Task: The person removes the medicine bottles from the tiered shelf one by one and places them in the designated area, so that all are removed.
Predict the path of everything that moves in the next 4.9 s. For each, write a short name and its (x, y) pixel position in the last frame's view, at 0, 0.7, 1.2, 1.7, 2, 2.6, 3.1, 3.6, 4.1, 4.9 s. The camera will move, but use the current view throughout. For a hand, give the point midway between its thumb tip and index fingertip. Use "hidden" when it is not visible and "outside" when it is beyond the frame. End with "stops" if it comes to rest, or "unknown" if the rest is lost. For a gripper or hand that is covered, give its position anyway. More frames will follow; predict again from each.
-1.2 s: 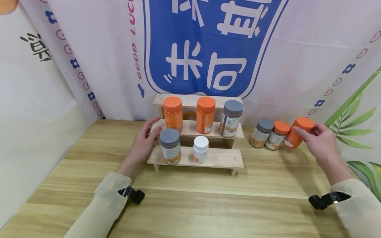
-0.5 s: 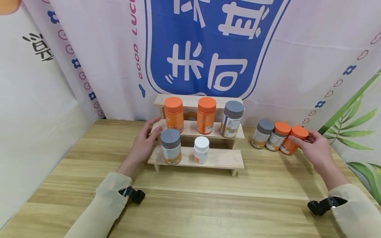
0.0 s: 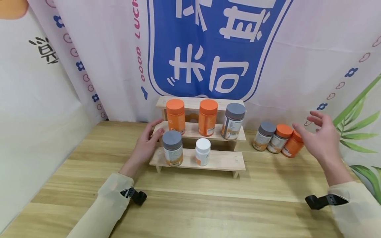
gray-capped bottle with dark-striped label: (233, 122) (233, 122) (233, 122) (232, 122) (233, 122) (250, 126) (259, 129) (263, 130) (265, 133) (271, 144)
right hand: (297, 116) (255, 110) (237, 112) (226, 113) (228, 113) (246, 117) (255, 120) (262, 121) (264, 124) (266, 135)

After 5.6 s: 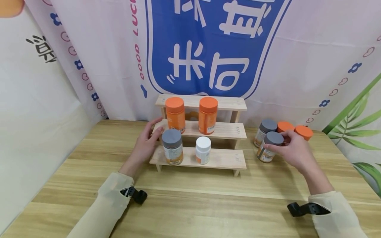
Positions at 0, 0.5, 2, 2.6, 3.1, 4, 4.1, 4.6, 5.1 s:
orange bottle with orange cap: (208, 115) (208, 115) (208, 115) (207, 115) (212, 114) (234, 115) (236, 116) (242, 124) (253, 126)
right hand: (265, 140) (268, 131) (206, 108) (200, 109) (204, 105) (225, 105) (227, 106) (234, 115) (246, 117)

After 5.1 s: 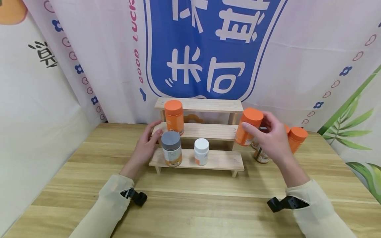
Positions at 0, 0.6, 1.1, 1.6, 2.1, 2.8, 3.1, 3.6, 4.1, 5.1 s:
orange bottle with orange cap: (249, 127) (278, 129) (294, 135) (301, 139) (290, 151) (281, 152) stops
right hand: (242, 119) (272, 120) (288, 126) (295, 132) (285, 143) (279, 146) (283, 141) (277, 131) (262, 128) (229, 121)

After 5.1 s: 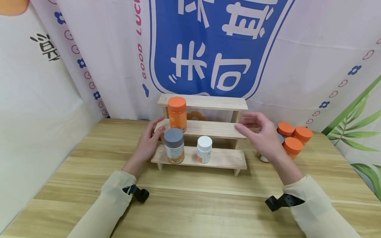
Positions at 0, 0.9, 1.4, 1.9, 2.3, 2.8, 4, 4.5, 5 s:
orange bottle with white logo: (177, 114) (177, 114) (177, 114) (177, 114) (181, 114) (207, 108) (287, 112) (325, 121) (323, 141)
right hand: (233, 120) (199, 115) (178, 110) (171, 108) (174, 106) (200, 99) (282, 103) (322, 113) (321, 134)

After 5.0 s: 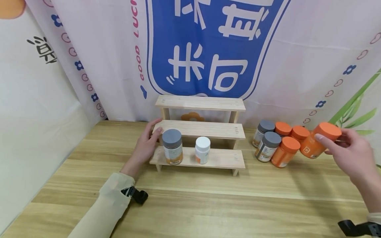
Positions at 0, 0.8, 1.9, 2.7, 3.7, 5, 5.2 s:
orange bottle with white logo: (320, 140) (303, 153) (300, 151) (311, 147) stops
small white bottle: (202, 150) (202, 150) (202, 150) (202, 150) (203, 150) (241, 153) (246, 153)
right hand: (318, 133) (298, 148) (296, 143) (241, 130) (196, 146) (234, 149) (240, 148)

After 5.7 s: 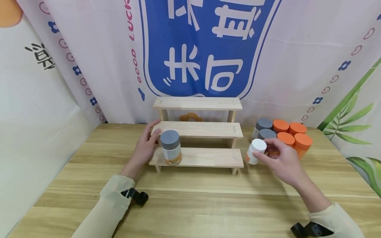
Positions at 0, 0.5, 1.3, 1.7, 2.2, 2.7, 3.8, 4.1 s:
small white bottle: (256, 152) (263, 159) (266, 156) stops
gray-capped bottle with white and orange label: (171, 147) (171, 147) (171, 147) (171, 147) (171, 147) (171, 147) (187, 147) (200, 144)
right hand: (251, 148) (259, 156) (254, 143) (218, 139) (183, 142) (164, 144) (178, 140) (191, 137)

